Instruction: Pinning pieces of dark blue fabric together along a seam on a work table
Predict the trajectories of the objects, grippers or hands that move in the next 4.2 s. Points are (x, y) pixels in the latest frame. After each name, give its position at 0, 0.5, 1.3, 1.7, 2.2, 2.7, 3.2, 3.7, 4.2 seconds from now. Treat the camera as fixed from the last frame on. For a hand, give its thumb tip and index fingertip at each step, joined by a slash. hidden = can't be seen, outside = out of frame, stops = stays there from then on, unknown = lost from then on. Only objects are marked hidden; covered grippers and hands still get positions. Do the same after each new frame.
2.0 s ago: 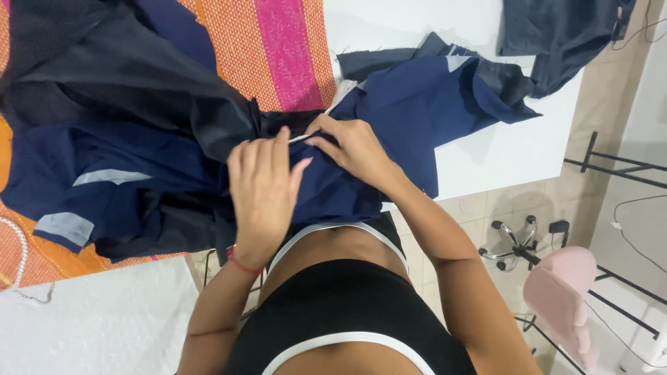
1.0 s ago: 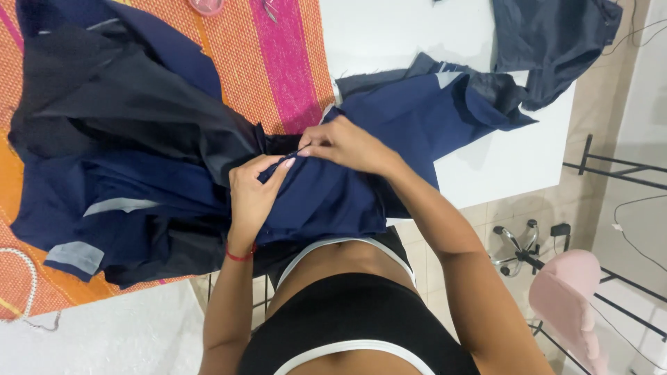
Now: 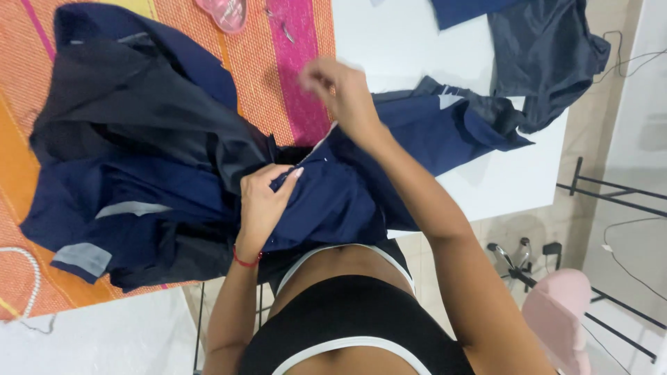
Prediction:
navy garment with dark lining: (297, 187) (303, 189) (303, 192) (305, 195) (308, 200) (308, 203) (307, 207) (312, 206) (310, 200)
small silver pin: (303, 81) (308, 169) (306, 172) (310, 174) (311, 176) (309, 180) (309, 194) (309, 194) hidden
left hand: (299, 168)/(297, 171) (297, 168)/(301, 171) (298, 180)/(292, 174) (303, 180)/(307, 176) (311, 186)/(313, 181) (309, 187)/(308, 182) (295, 197)/(309, 188) (294, 209)/(306, 191) (309, 191)/(292, 174)
right hand: (306, 83)/(304, 83) (317, 167)/(312, 170) (311, 169)/(310, 172) (315, 171)/(314, 172) (318, 175)/(320, 177) (317, 179)/(316, 181) (329, 190)/(330, 174) (322, 185)/(315, 166) (310, 177)/(309, 167)

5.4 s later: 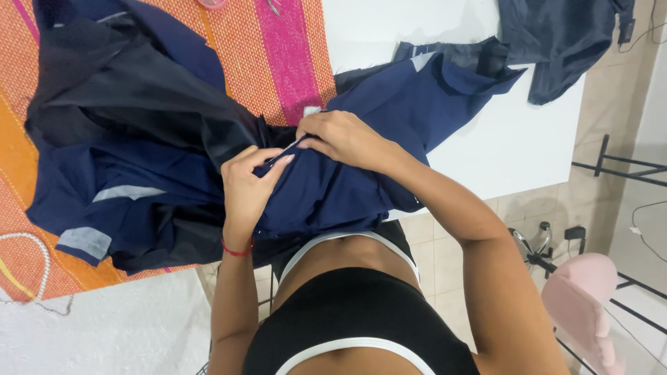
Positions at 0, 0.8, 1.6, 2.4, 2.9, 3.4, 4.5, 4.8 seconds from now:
navy garment with dark lining: (292, 175) (274, 166) (278, 169) (276, 170) (278, 176) (277, 180) stops
small silver pin: hidden outside (282, 114) (282, 141) (281, 144) (275, 152) (291, 139) (288, 153)
left hand: (291, 157)/(287, 154) (279, 151)/(277, 148) (280, 143)/(279, 141) (270, 143)/(278, 147) (273, 152)/(276, 150) (273, 157)/(272, 156) (273, 161)/(276, 160) (273, 162)/(275, 161)
right hand: (297, 146)/(303, 140) outside (282, 113)/(286, 100) (285, 139)/(288, 139) (284, 141)/(288, 141) (277, 150)/(282, 151) (296, 139)/(299, 138) (294, 150)/(298, 148)

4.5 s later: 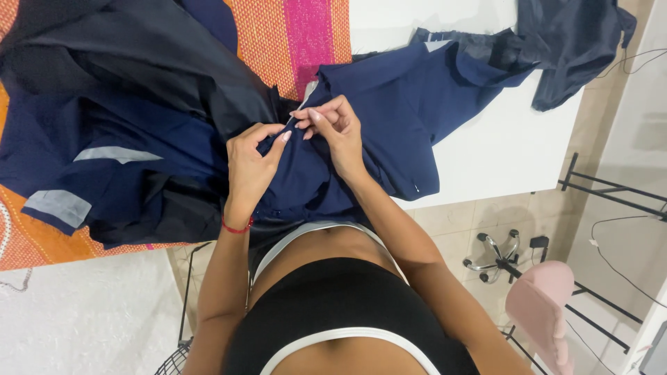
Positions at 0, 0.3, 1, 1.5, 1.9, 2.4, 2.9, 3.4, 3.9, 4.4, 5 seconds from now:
small silver pin: (307, 111) (303, 125) (300, 126) (295, 126) (292, 125) (289, 127) (285, 129) (291, 130) stops
right hand: (312, 112)/(316, 112) (310, 123)/(314, 121) (305, 125)/(306, 123) (300, 123)/(305, 123) (295, 125)/(299, 124) (293, 128)/(300, 123) (290, 132)/(293, 130) (295, 130)/(297, 126) (300, 130)/(301, 130) (294, 134)/(297, 136) (298, 133)/(299, 130)

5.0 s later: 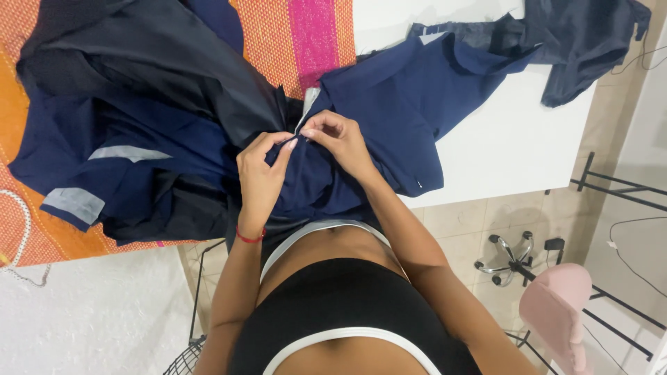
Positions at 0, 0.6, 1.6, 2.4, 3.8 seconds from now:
small silver pin: (299, 132) (297, 130) (301, 121) stops
left hand: (294, 140)/(294, 137) (291, 140)/(296, 138) (296, 127)/(298, 125) stops
right hand: (302, 132)/(303, 129) (302, 131)/(302, 126) (312, 129)/(304, 125) stops

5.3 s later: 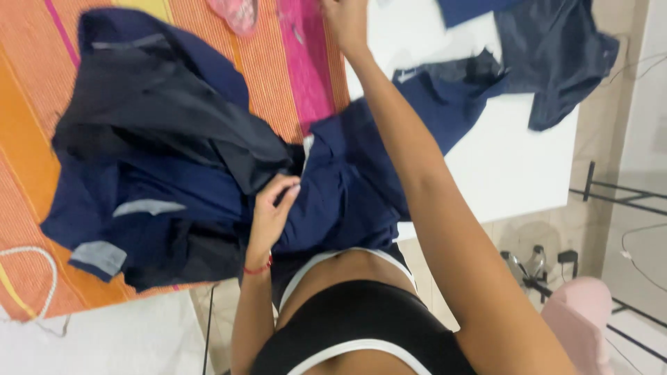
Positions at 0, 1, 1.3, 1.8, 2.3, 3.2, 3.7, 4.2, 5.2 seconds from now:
navy garment with dark lining: (304, 187) (301, 186) (303, 188) (306, 189) (306, 193) (306, 206) (304, 209) (303, 209) (293, 208)
small silver pin: hidden (298, 32) (294, 29) (293, 29) (297, 29) (302, 151) (303, 187) (316, 193) (287, 191)
left hand: (297, 187)/(303, 186) (298, 183)/(304, 182) (299, 185)/(304, 184) (302, 189)/(307, 187) (302, 190)/(307, 190) (297, 196)/(303, 192) (297, 198)/(302, 193) (295, 199)/(300, 193) (285, 196)/(287, 190)
right hand: (329, 3)/(330, 14) (298, 37)/(306, 30) (298, 29)/(305, 32) (292, 28)/(300, 32) (302, 29)/(302, 22) (302, 150)/(297, 138) (314, 184)/(309, 187) (316, 193)/(318, 190) (294, 186)/(296, 189)

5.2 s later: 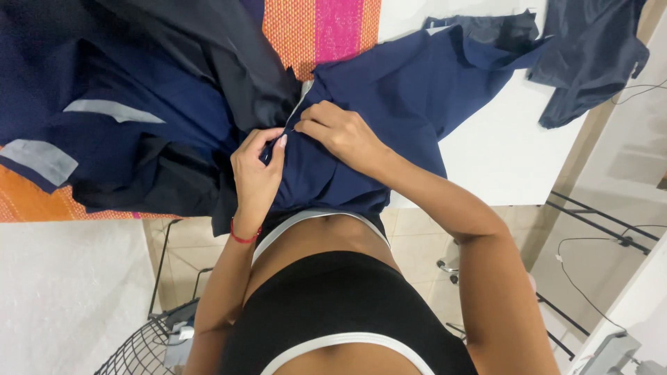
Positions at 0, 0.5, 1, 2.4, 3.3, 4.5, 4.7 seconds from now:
navy garment with dark lining: (292, 151) (292, 154) (296, 156) (312, 170) (323, 158) (323, 203) (295, 183)
small silver pin: (293, 128) (290, 132) (295, 136) (304, 144) hidden hidden hidden
left hand: (283, 136)/(286, 130) (283, 141)/(283, 138) (286, 142)/(288, 141) (308, 152)/(298, 141) (315, 151)/(317, 147) (337, 204)/(342, 183) (311, 180)/(315, 165)
right hand: (302, 124)/(301, 129) (296, 126)/(305, 140) (300, 128)/(306, 137) (325, 155)/(326, 146) (378, 128)/(373, 116) (474, 198)/(466, 189) (426, 183)/(418, 192)

